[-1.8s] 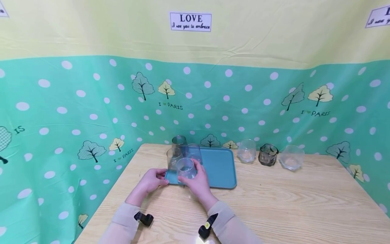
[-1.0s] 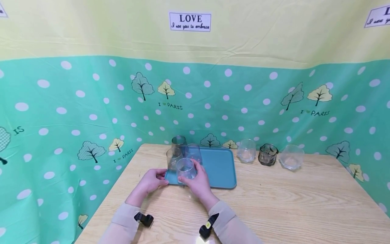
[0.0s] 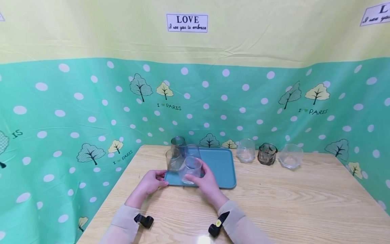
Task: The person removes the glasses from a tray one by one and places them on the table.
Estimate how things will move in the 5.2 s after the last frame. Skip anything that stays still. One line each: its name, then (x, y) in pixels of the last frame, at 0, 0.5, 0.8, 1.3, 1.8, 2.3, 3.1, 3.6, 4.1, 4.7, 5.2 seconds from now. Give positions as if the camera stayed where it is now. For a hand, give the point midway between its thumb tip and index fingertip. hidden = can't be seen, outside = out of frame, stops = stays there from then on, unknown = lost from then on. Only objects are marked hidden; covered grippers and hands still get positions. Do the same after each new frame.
clear faceted glass: (190, 170) (213, 169) (235, 169) (286, 174) (320, 170) (323, 162) (318, 159) stops
right hand: (189, 167) (213, 166) (236, 166) (290, 172) (325, 166) (330, 158) (324, 154) (325, 156) (325, 156) (331, 159) (324, 154)

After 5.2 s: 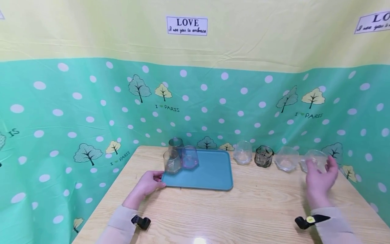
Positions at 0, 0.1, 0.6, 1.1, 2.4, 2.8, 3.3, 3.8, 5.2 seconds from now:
purple tinted glass: (190, 158) (190, 158) (190, 158) (190, 158) (190, 157) (191, 158) (197, 161) (215, 164) (247, 170)
right hand: (319, 157) (309, 155) (235, 155) (195, 160) (187, 155) (188, 156) (196, 157) (217, 161) (248, 168)

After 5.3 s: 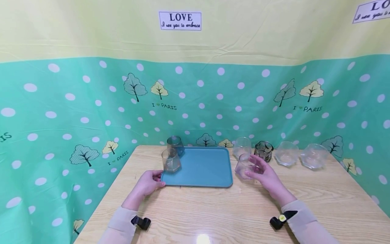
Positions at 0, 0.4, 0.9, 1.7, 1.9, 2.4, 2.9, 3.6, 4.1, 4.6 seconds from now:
right hand: (248, 164) (248, 165) (248, 164) (250, 161) (251, 157) (228, 155) (187, 162) (169, 159) stops

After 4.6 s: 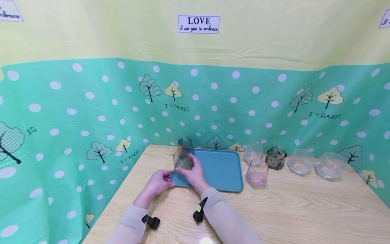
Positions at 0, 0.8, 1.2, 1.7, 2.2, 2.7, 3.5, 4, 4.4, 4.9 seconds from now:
amber tinted glass: (182, 162) (196, 161) (200, 166) (218, 170) (246, 168) (279, 167) (289, 174) (285, 175) stops
right hand: (181, 162) (194, 159) (199, 164) (218, 169) (248, 168) (282, 167) (292, 173) (288, 175) stops

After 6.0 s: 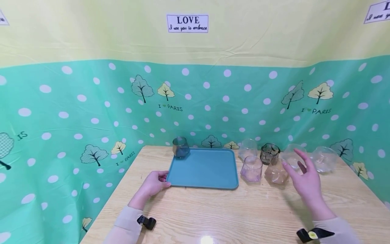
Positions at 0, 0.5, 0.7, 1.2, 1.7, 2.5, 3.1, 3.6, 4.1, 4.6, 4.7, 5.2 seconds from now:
dark green tinted glass: (181, 148) (181, 148) (181, 148) (181, 148) (181, 147) (181, 147) (182, 151) (189, 154) (198, 158) (209, 164) (213, 165) (241, 162)
right hand: (289, 156) (230, 161) (209, 161) (186, 154) (179, 146) (180, 148) (181, 151) (189, 153) (196, 156) (207, 163) (212, 164) (241, 161)

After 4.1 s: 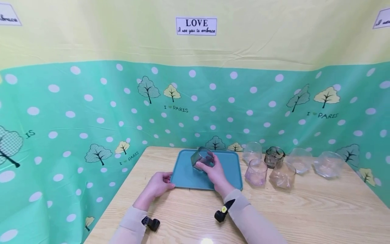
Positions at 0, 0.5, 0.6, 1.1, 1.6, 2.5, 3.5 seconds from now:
dark green tinted glass: (202, 159) (214, 166) (218, 166) (246, 164) (283, 167) (317, 168) (311, 178)
right hand: (201, 158) (212, 165) (217, 166) (247, 163) (286, 165) (321, 167) (315, 176)

